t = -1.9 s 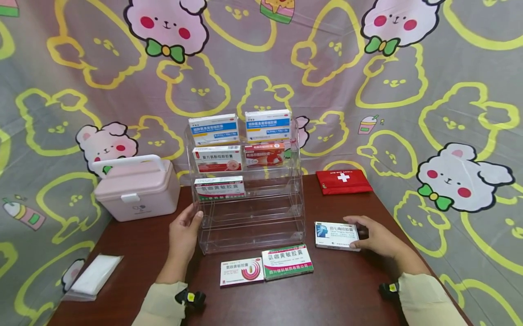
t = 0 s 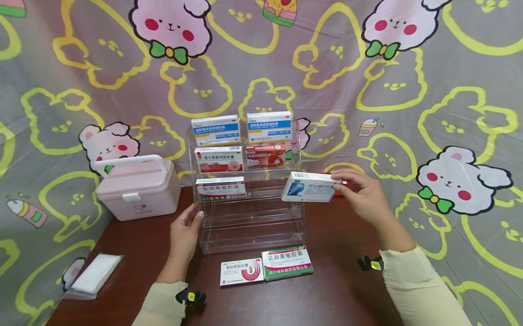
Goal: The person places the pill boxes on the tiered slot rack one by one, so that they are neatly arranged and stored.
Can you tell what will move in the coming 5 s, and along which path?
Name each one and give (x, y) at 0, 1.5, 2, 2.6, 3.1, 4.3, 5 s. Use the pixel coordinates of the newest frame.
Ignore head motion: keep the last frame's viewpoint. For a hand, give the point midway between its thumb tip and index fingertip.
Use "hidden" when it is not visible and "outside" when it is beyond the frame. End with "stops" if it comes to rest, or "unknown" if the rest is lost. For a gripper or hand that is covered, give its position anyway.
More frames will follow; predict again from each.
white pill box with blue head graphic: (310, 188) (271, 174) (268, 181) stops
right hand: (332, 183) (287, 166) (281, 173) (283, 177) (296, 238) (300, 265) (304, 265)

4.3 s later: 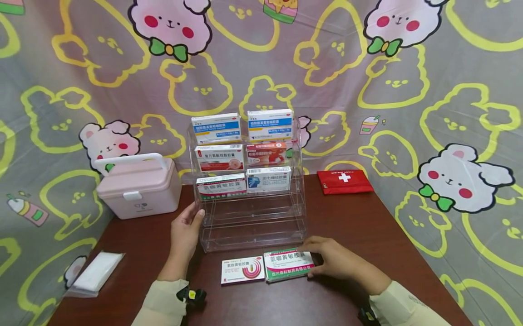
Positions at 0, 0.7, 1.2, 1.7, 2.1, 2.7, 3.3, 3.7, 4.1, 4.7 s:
white pill box with green and magenta stripes: (289, 264) (294, 267) (297, 261) (271, 218) (247, 201) (230, 206) (225, 209) stops
right hand: (301, 264) (305, 263) (311, 249) (291, 215) (265, 197) (245, 200) (239, 204) (242, 205) (254, 251) (258, 271)

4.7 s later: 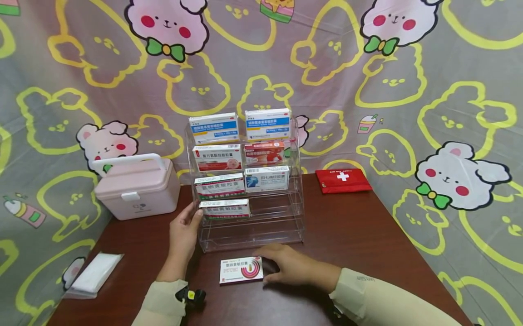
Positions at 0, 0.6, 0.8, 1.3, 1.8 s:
white pill box with red arcs: (241, 270) (242, 272) (249, 273) (267, 273) (279, 194)
right hand: (257, 271) (254, 271) (260, 270) (278, 263) (294, 194)

